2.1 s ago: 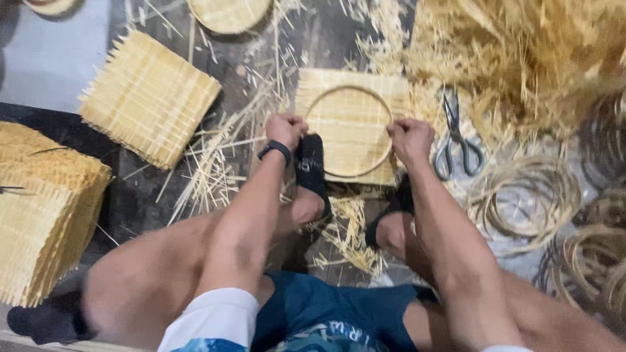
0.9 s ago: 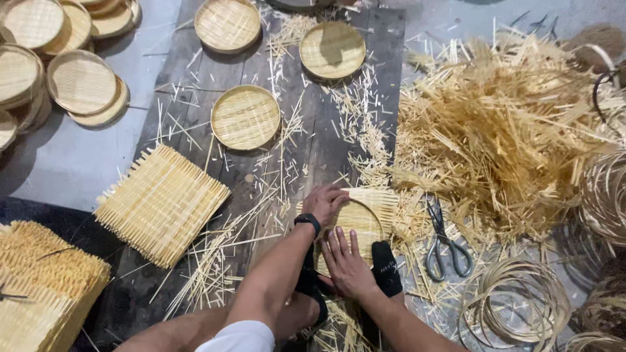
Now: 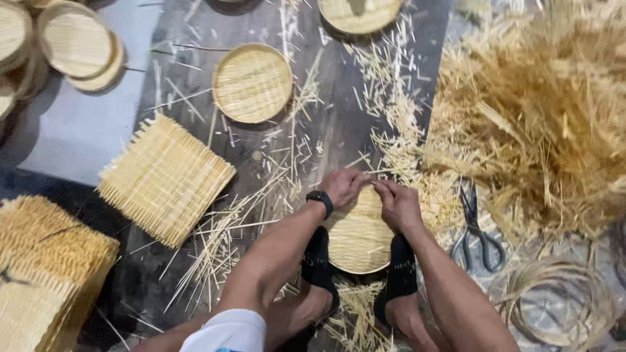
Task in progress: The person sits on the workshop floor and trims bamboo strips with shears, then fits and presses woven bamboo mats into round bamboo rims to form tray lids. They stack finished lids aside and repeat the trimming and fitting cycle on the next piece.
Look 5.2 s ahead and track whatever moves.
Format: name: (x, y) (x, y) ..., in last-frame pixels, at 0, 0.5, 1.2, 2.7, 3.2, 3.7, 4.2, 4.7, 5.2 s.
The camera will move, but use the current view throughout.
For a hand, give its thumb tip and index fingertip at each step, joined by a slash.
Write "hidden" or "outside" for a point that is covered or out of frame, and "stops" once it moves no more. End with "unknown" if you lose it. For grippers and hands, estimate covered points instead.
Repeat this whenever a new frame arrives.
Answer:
metal shears: (474, 231) (474, 231) (471, 233) (435, 273) (433, 248) (420, 236) (427, 240) (414, 232) (414, 232)
round wooden mold: hidden hidden (356, 217) (368, 239) (377, 241) (377, 242) (370, 242) (372, 245) (363, 245)
woven bamboo mat: (359, 229) (359, 232) (357, 222) (364, 242) (374, 243) (372, 243) (366, 241) (370, 245) (361, 244)
left hand: (367, 176)/(365, 181) (366, 179)/(354, 187) (328, 256)/(343, 234) (383, 255)/(358, 210) (395, 264)/(366, 218) (379, 270)/(378, 216) (385, 255)/(365, 212) (378, 278)/(387, 227) (378, 270)/(377, 224)
right hand: (379, 186)/(377, 182) (384, 187)/(386, 208) (468, 259)/(481, 248) (421, 283)/(436, 285) (438, 262)/(454, 257) (435, 255)/(449, 251) (431, 248)/(446, 242) (427, 248)/(444, 240) (417, 247)/(434, 229)

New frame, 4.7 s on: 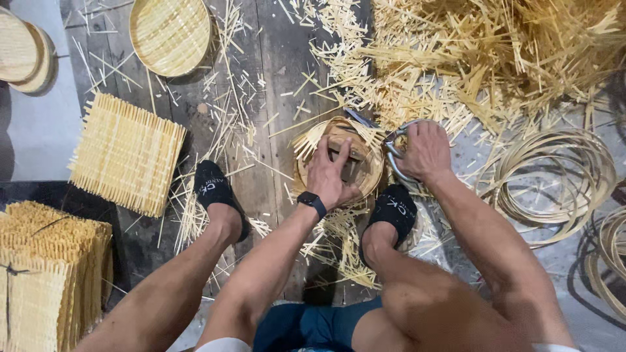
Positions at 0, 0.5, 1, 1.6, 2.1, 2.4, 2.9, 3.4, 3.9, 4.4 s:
metal shears: (387, 139) (387, 139) (390, 139) (379, 143) (382, 139) (378, 141) (392, 142) (421, 123) (450, 126) (450, 126)
round wooden mold: (340, 161) (333, 164) (333, 162) (333, 166) (326, 165) (335, 166) (328, 168) (330, 172) (341, 183) (338, 178)
woven bamboo mat: (339, 161) (332, 164) (332, 162) (333, 166) (326, 165) (335, 166) (328, 168) (330, 172) (342, 183) (338, 178)
left hand: (355, 192)/(350, 138) (354, 185)/(343, 139) (358, 183)/(343, 140) (349, 196)/(351, 154) (343, 191)/(344, 147) (355, 178)/(333, 137) (337, 198)/(352, 150) (339, 181)/(342, 140) (355, 146)/(347, 139) (306, 159)/(304, 157)
right hand: (405, 152)/(423, 139) (395, 154)/(411, 131) (403, 154)/(411, 140) (398, 153)/(411, 138) (394, 151)/(403, 135) (399, 153)/(411, 133) (397, 143)/(410, 134) (415, 137)/(435, 129) (369, 166)/(375, 170) (376, 181)/(379, 179)

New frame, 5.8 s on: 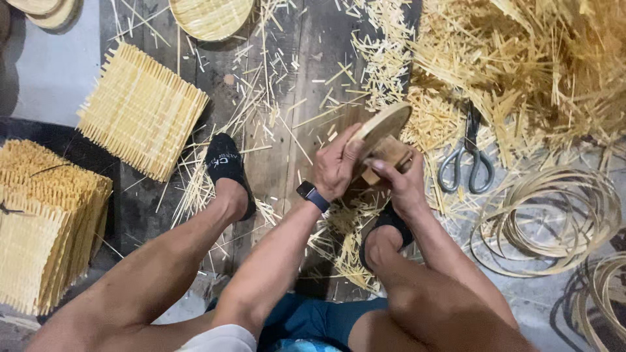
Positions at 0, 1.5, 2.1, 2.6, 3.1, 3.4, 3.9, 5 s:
round wooden mold: (388, 158) (446, 206) (427, 206) (380, 138) (366, 129) (366, 129) hidden hidden
woven bamboo mat: (378, 130) outside outside (203, 2) stops
bamboo rim ring: (378, 130) outside outside outside stops
woven bamboo mat: (143, 110) (143, 110) (143, 110) (143, 110) (137, 95) (91, 84) (353, 135) (354, 144)
left hand: (356, 141)/(354, 122) (233, 45)/(234, 19) (234, 44)/(234, 21) (340, 123)/(344, 122) (182, 132)/(163, 119) (104, 103)/(90, 85) (335, 188)/(340, 172) (252, 121)/(221, 100)
right hand: (377, 161)/(398, 142) (473, 205)/(467, 185) (465, 200)/(458, 181) (422, 138)/(405, 128) (401, 175)/(396, 176) (405, 170)/(399, 171) (395, 151)/(402, 144) (500, 256)/(502, 254)

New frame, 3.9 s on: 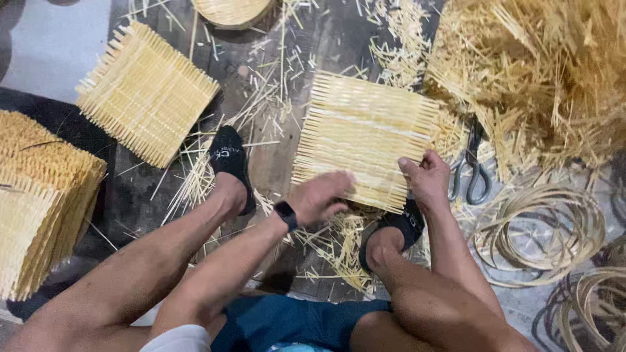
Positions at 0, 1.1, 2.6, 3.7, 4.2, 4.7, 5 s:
bamboo rim ring: hidden hidden (406, 196) (362, 150) stops
left hand: (339, 192)/(346, 176) (263, 117)/(235, 93) (334, 82)/(355, 129) (317, 132)/(316, 123) (316, 129)/(311, 122) (319, 129)/(316, 124) (319, 134)/(316, 130)
right hand: (400, 160)/(407, 154) (490, 269)/(491, 267) (538, 148)/(494, 167) (412, 151)/(417, 141) (411, 146)/(415, 143) stops

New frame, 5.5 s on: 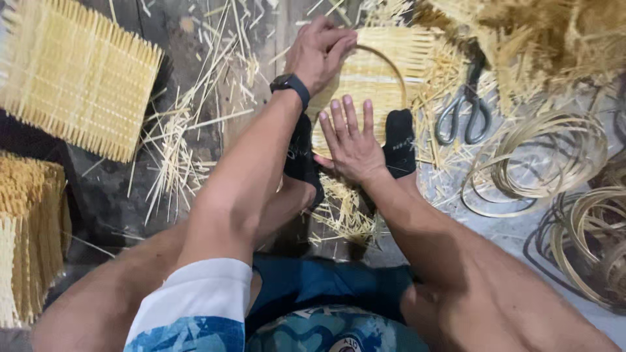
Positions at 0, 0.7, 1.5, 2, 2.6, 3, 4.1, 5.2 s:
metal shears: (468, 96) (468, 96) (468, 96) (468, 96) (459, 159) (407, 143) (419, 93) (412, 92)
round wooden mold: hidden hidden hidden (354, 89) (351, 86) (351, 97) (359, 105) (355, 109)
woven bamboo mat: (364, 90) (364, 88) (348, 103) (351, 98) (347, 85) (348, 97) (356, 105) (352, 109)
left hand: (351, 40)/(350, 33) (349, 42)/(352, 36) (355, 31)/(343, 43) (319, 122)/(334, 119) (360, 119)/(353, 56) (361, 126)/(362, 63) (358, 141)/(374, 78) (365, 142)/(378, 94)
right hand: (314, 156)/(324, 111) (332, 134)/(334, 110) (384, 36)/(381, 58) (492, 122)/(499, 119) (438, 170)/(446, 177) (394, 126)/(394, 137) (425, 106)/(445, 97) (422, 99)/(442, 87)

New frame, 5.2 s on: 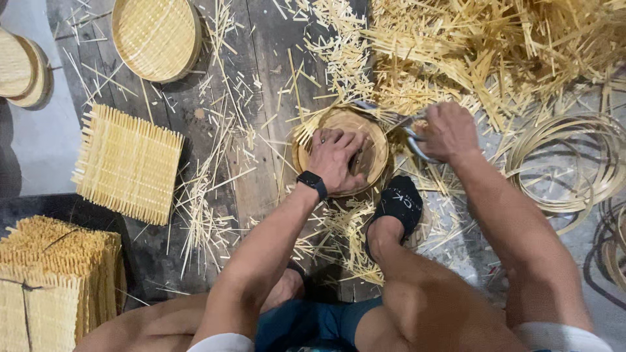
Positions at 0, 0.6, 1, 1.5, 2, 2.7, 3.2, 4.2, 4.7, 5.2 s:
metal shears: (403, 125) (400, 121) (386, 131) (397, 130) (386, 126) (393, 132) (378, 130) (467, 114) stops
round wooden mold: (344, 151) (339, 154) (340, 159) (337, 157) (337, 159) (335, 158) (336, 161) (345, 171) (339, 167) (341, 152)
woven bamboo mat: (340, 151) (335, 154) (338, 159) (337, 157) (337, 159) (335, 158) (336, 161) (347, 169) (340, 166) (341, 152)
bamboo rim ring: hidden hidden hidden hidden hidden hidden hidden (347, 169) (340, 166) (341, 152)
left hand: (360, 179)/(362, 134) (338, 188)/(363, 154) (346, 196)/(364, 171) (352, 176)/(342, 130) (348, 178)/(359, 140) (356, 182)/(351, 142) (342, 197)/(359, 162) (353, 124)/(344, 120) (310, 144)/(306, 143) (309, 164)/(315, 162)
right hand: (413, 130)/(431, 115) (405, 139)/(433, 112) (408, 143)/(421, 126) (407, 140)/(421, 131) (399, 139)/(417, 123) (406, 137)/(421, 122) (397, 136)/(409, 117) (379, 152)/(383, 155) (379, 167)/(378, 165) (383, 168)/(379, 171)

